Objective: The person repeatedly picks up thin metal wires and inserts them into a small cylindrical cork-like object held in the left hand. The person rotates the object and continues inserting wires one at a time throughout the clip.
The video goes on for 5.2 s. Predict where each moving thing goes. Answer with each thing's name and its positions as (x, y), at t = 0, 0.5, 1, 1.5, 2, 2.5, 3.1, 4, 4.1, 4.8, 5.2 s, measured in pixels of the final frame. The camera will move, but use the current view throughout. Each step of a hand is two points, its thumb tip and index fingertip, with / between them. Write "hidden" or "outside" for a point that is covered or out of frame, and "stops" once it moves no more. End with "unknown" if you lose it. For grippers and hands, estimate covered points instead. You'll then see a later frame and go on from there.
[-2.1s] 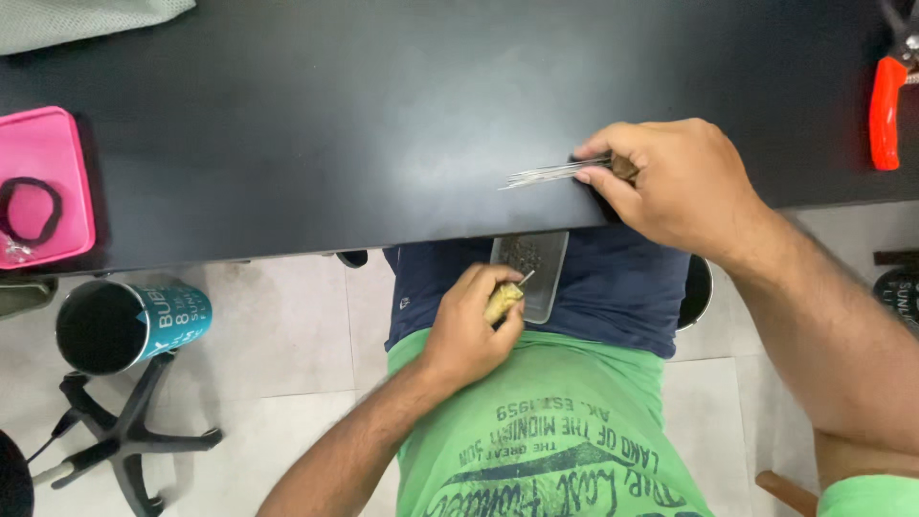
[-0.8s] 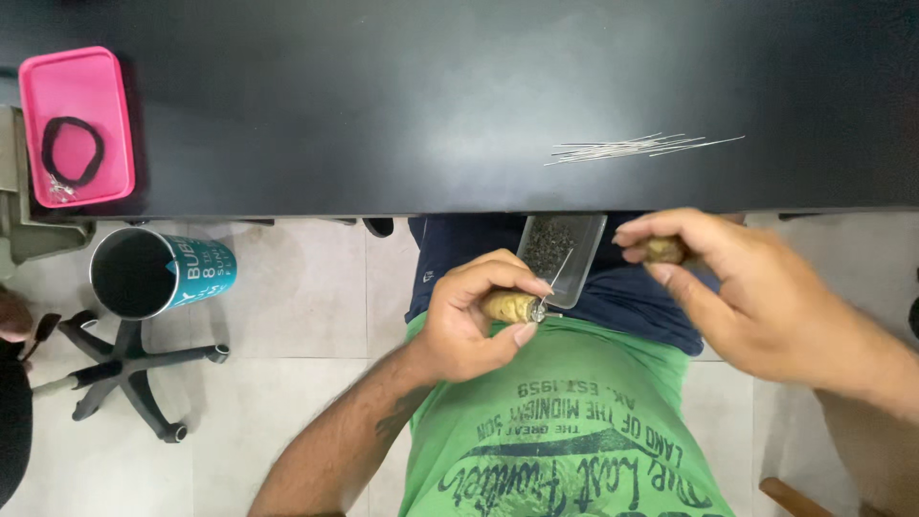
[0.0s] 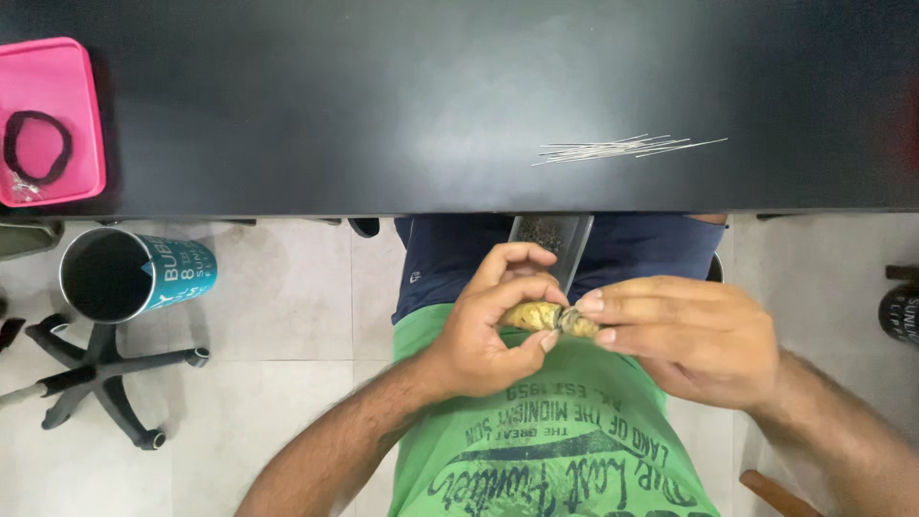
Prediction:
yellowish cylindrical tool with metal pin: (533, 316) (546, 312) (535, 304) (534, 296) (535, 291) (541, 301) (522, 276) (513, 345) (515, 346) (506, 308) (525, 310)
short yellowish cork-like cap tool: (580, 325) (591, 317) (581, 308) (578, 295) (576, 292) (576, 294) (693, 183) hidden hidden (617, 298) (606, 303)
left hand: (550, 331)/(563, 304) (553, 316)/(573, 313) (542, 303)/(564, 296) (540, 291)/(564, 282) (541, 285)/(565, 276) (538, 287)/(554, 246) (539, 292)/(531, 217) (531, 373)/(553, 332) (531, 370)/(552, 333) (528, 319)/(535, 291) (553, 322)/(552, 294)
right hand: (618, 337)/(604, 339) (599, 267)/(610, 343) (590, 278)/(602, 329) (588, 269)/(590, 305) (582, 268)/(598, 305) (578, 300)/(578, 280) (647, 185)/(653, 149) (625, 294)/(610, 311) (627, 292)/(608, 310) (606, 319)/(615, 297) (602, 326)/(621, 299)

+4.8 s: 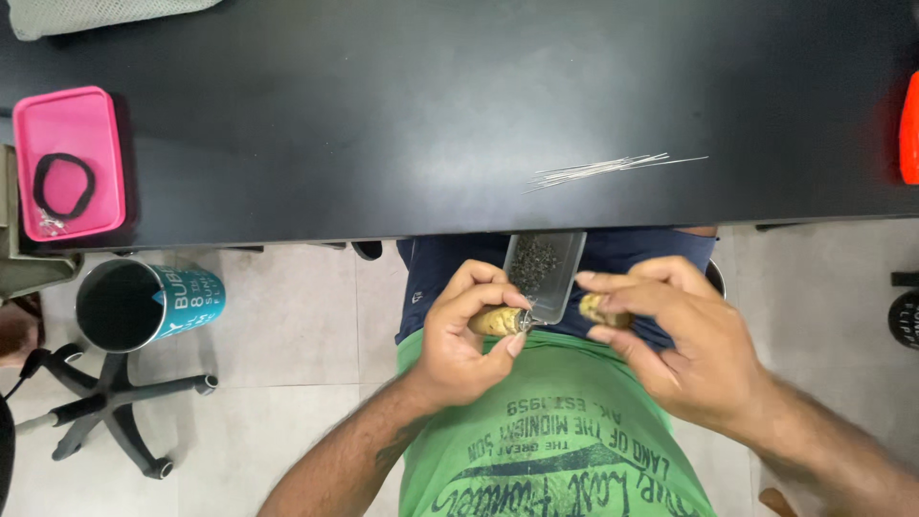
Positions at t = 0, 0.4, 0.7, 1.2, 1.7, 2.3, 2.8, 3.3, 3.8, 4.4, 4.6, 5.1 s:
yellowish cylindrical tool with metal pin: (498, 322) (516, 322) (531, 335) hidden hidden hidden hidden (529, 326) (517, 288) (507, 328) (508, 361) (510, 359)
short yellowish cork-like cap tool: (603, 309) (593, 314) (573, 341) (570, 338) (565, 315) (562, 308) (566, 314) (592, 297) (663, 192) (666, 214) (656, 230) (631, 270)
thin metal wire: hidden hidden hidden hidden hidden hidden hidden hidden hidden (676, 156) (664, 186) (664, 186)
left hand: (519, 331)/(524, 304) (543, 333)/(541, 307) (553, 351)/(553, 319) (543, 328)/(549, 317) (526, 312)/(544, 300) (529, 301)/(536, 290) (524, 306)/(540, 298) (550, 327)/(542, 283) (534, 300)/(526, 233) (516, 332)/(525, 300) (516, 375)/(538, 336) (520, 380)/(544, 349)
right hand: (593, 329)/(601, 307) (590, 336)/(607, 310) (585, 359)/(588, 351) (565, 383)/(560, 324) (558, 319)/(554, 303) (563, 326)/(570, 295) (560, 330)/(567, 296) (587, 309)/(585, 280) (619, 195)/(622, 158) (617, 211)/(615, 207) (613, 326)/(593, 320) (604, 335)/(589, 333)

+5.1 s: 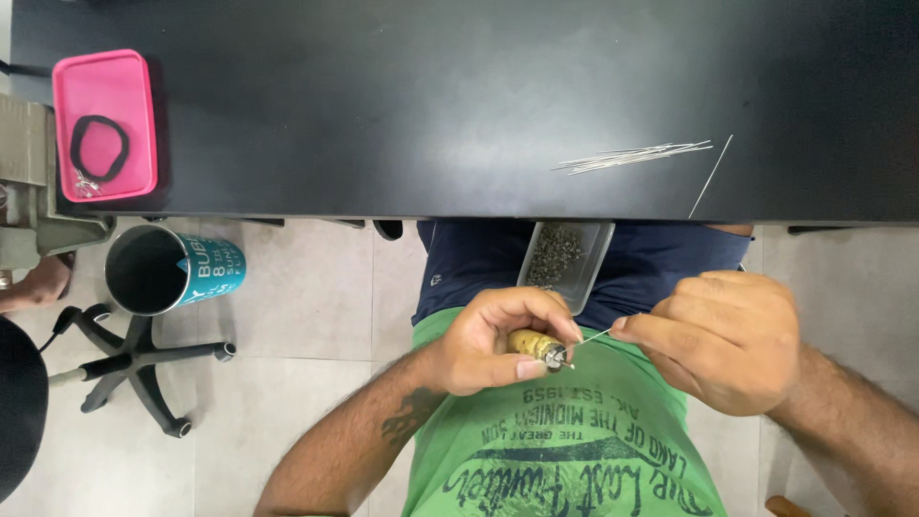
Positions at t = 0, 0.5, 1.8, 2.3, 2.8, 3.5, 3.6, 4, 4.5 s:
yellowish cylindrical tool with metal pin: (536, 346) (530, 308) hidden hidden hidden (549, 297) (547, 299) (554, 320) (540, 324)
short yellowish cork-like cap tool: (666, 263) (635, 304) (592, 320) (588, 307) (589, 301) (596, 309) (598, 312) (636, 282) (634, 309)
left hand: (544, 367)/(570, 338) (547, 322)/(556, 287) (559, 303)/(574, 295) (553, 297)/(565, 287) (551, 292)/(567, 286) (555, 288)/(594, 272) (548, 289)/(595, 281) (573, 318)/(574, 292) (575, 326)/(578, 300)
right hand: (635, 327)/(618, 325) (627, 322)/(636, 308) (587, 338)/(603, 314) (573, 355)/(579, 269) (571, 340)/(581, 269) (596, 279)/(603, 326) (587, 280)/(595, 328) (639, 292)/(634, 262) (586, 306)/(587, 306)

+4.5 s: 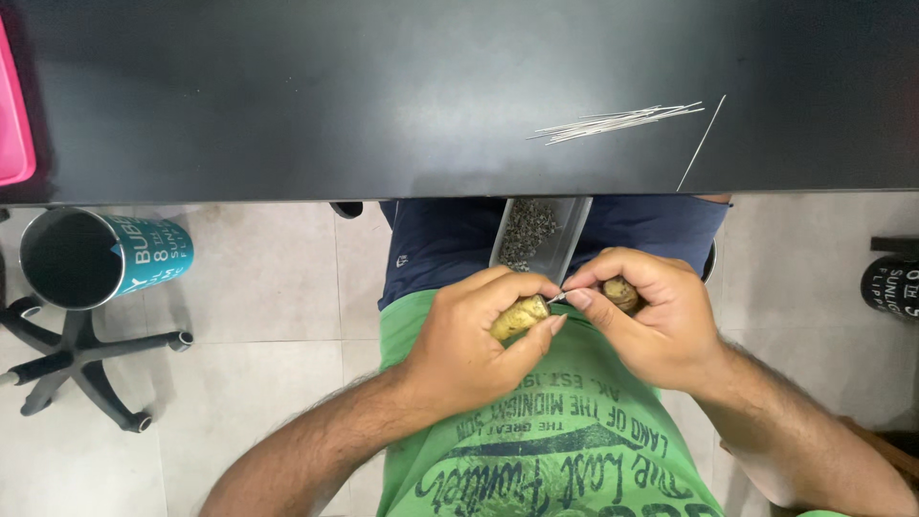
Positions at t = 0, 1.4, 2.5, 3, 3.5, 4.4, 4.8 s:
yellowish cylindrical tool with metal pin: (520, 317) (543, 307) (528, 363) (522, 353) (525, 350) (528, 312) (536, 319)
short yellowish cork-like cap tool: (619, 294) hidden hidden hidden hidden (617, 309) (590, 332)
thin metal wire: (701, 144) (713, 193) (615, 343) (595, 341) (571, 358) hidden hidden
left hand: (558, 318)/(560, 290) (563, 315)/(577, 265) (546, 388)/(561, 345) (543, 374)/(561, 350) (546, 370)/(568, 350) (554, 328)/(563, 299) (547, 339)/(564, 303)
right hand: (567, 292)/(569, 292) (700, 189)/(699, 199) (651, 340)/(604, 338) (615, 340)/(592, 342) (620, 338)/(588, 344) (616, 333)/(648, 290) (586, 372)/(605, 319)

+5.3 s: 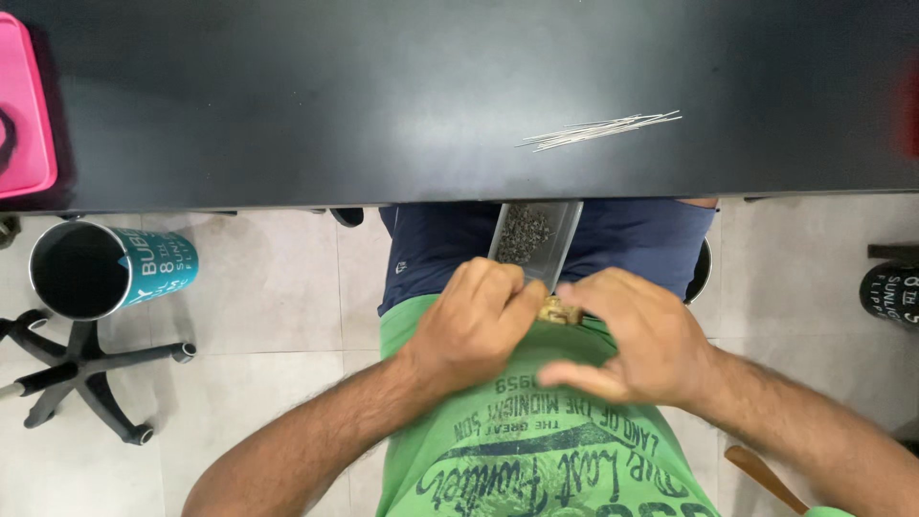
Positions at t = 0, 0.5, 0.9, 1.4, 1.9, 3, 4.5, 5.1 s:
yellowish cylindrical tool with metal pin: hidden hidden hidden hidden (525, 287) (518, 320) (499, 333) (512, 343)
short yellowish cork-like cap tool: (560, 310) (553, 295) (560, 301) (566, 292) (572, 296) (614, 300) (668, 284) (637, 302)
left hand: (535, 299)/(547, 285) (518, 285)/(537, 276) (522, 284)/(561, 258) (526, 279)/(570, 250) (529, 270)/(572, 259) (552, 320)/(551, 297) (516, 350)/(531, 319) (530, 369)/(552, 345)
right hand: (536, 373)/(560, 293) (558, 261)/(575, 324) (561, 281)/(576, 327) (562, 259)/(576, 310) (570, 253)/(565, 316) (559, 302)/(564, 304) (610, 288)/(604, 284) (591, 331)/(586, 319)

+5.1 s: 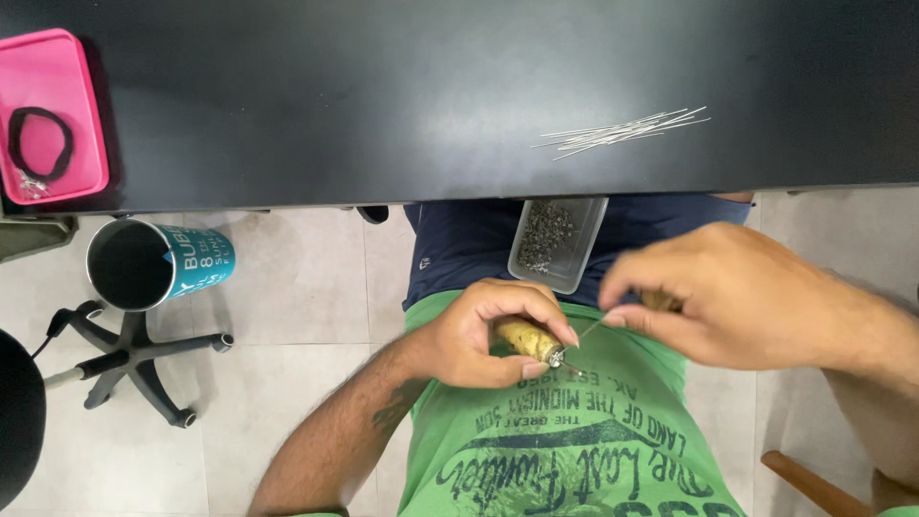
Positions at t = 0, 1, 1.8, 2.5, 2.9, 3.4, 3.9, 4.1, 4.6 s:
yellowish cylindrical tool with metal pin: (530, 340) (546, 314) (544, 300) (543, 288) (544, 284) (541, 288) (537, 267) (535, 260) (529, 297)
short yellowish cork-like cap tool: (659, 300) (594, 324) (584, 297) (589, 288) (593, 290) (592, 295) (688, 240) (698, 160) (715, 137)
thin metal wire: (589, 329) hidden (557, 328) hidden hidden hidden hidden hidden hidden
left hand: (547, 366)/(570, 343) (563, 331)/(580, 301) (542, 285)/(575, 258) (548, 288)/(570, 274) (549, 286)/(583, 261) (542, 278)/(590, 261) (550, 274)/(563, 238) (551, 273)/(550, 205) (543, 302)/(556, 256)
right hand: (610, 330)/(606, 317) (626, 354)/(617, 345) (591, 310)/(603, 285) (596, 268)/(607, 301) (597, 261)/(602, 304) (587, 260)/(581, 306) (687, 260)/(654, 227) (647, 168)/(649, 128) (667, 130)/(667, 134)

